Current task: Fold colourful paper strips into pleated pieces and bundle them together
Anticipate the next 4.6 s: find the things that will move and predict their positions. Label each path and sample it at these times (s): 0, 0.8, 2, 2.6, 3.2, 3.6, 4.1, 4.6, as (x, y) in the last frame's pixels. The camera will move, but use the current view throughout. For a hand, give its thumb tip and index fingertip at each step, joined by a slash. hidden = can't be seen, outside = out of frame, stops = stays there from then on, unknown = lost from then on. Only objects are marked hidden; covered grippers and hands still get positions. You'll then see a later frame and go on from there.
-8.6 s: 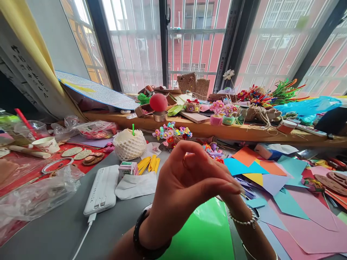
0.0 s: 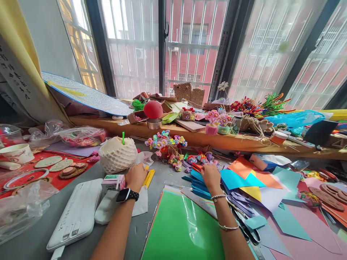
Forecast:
orange folded paper strip: (197, 168) (175, 198) (181, 180) (183, 180) (181, 177) (177, 176) (174, 175) (179, 176)
blue folded paper strip: hidden hidden hidden hidden (196, 174) (196, 174) (198, 175) (183, 174)
right hand: (203, 168)/(202, 171) (181, 200)/(181, 194) (182, 180)/(184, 182) (185, 179)/(185, 180) (195, 175)/(195, 178) (204, 180)/(204, 177) (206, 176)/(205, 176) (187, 178)/(187, 181)

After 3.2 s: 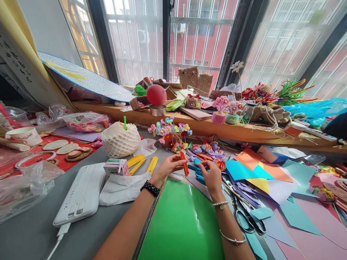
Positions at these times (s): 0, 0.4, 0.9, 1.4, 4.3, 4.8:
orange folded paper strip: (184, 164) (180, 163) (177, 162) (182, 163) (177, 162) (178, 163)
blue folded paper strip: (199, 162) (199, 162) (202, 163) (187, 161) (179, 161) (180, 161)
left hand: (186, 162)/(186, 159) (182, 158)/(182, 156) (179, 157)/(182, 156) (184, 160)/(185, 156) (181, 156)/(183, 155) (182, 156)/(184, 156)
right hand: (199, 163)/(199, 166) (208, 168)/(208, 165) (210, 165)/(209, 164) (191, 165)/(190, 168) unknown

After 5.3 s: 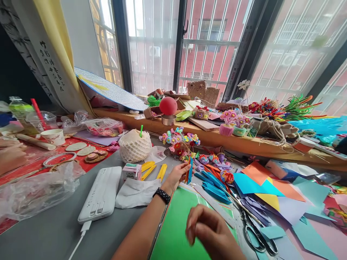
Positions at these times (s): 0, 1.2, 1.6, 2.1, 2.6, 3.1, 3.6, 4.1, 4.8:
orange folded paper strip: (188, 171) (192, 174) (183, 165) (185, 167) (185, 167) (190, 169) (191, 168) (194, 172) (193, 170)
blue folded paper strip: (191, 170) (195, 172) (186, 166) (187, 167) (187, 166) (193, 168) stops
pink folded paper strip: hidden hidden hidden (229, 162) (231, 162) (223, 153) (198, 168) (197, 172) (196, 171)
left hand: (191, 165)/(194, 164) (198, 171)/(201, 170) (189, 162)/(190, 164) (190, 163)/(191, 165) (191, 162)/(191, 164) (194, 164)/(196, 164) (195, 166)/(198, 165) (197, 169)/(200, 165) (196, 173)/(200, 169)
right hand: (195, 211)/(194, 218) (198, 166)/(197, 166) (226, 159)/(224, 159) (229, 163)/(228, 162) (231, 158)/(231, 158) (225, 148)/(224, 148) (202, 162)/(201, 163) (199, 164)/(199, 164) (198, 167)/(198, 162)

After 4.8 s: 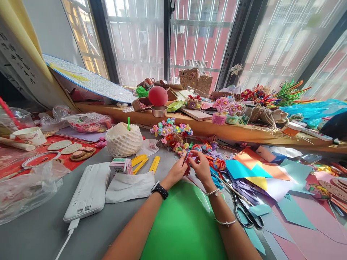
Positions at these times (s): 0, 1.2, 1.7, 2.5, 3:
right hand: (190, 158)/(190, 152) (200, 164)/(200, 160) (195, 168)/(195, 163) (195, 166)/(192, 166) (195, 166)/(191, 164)

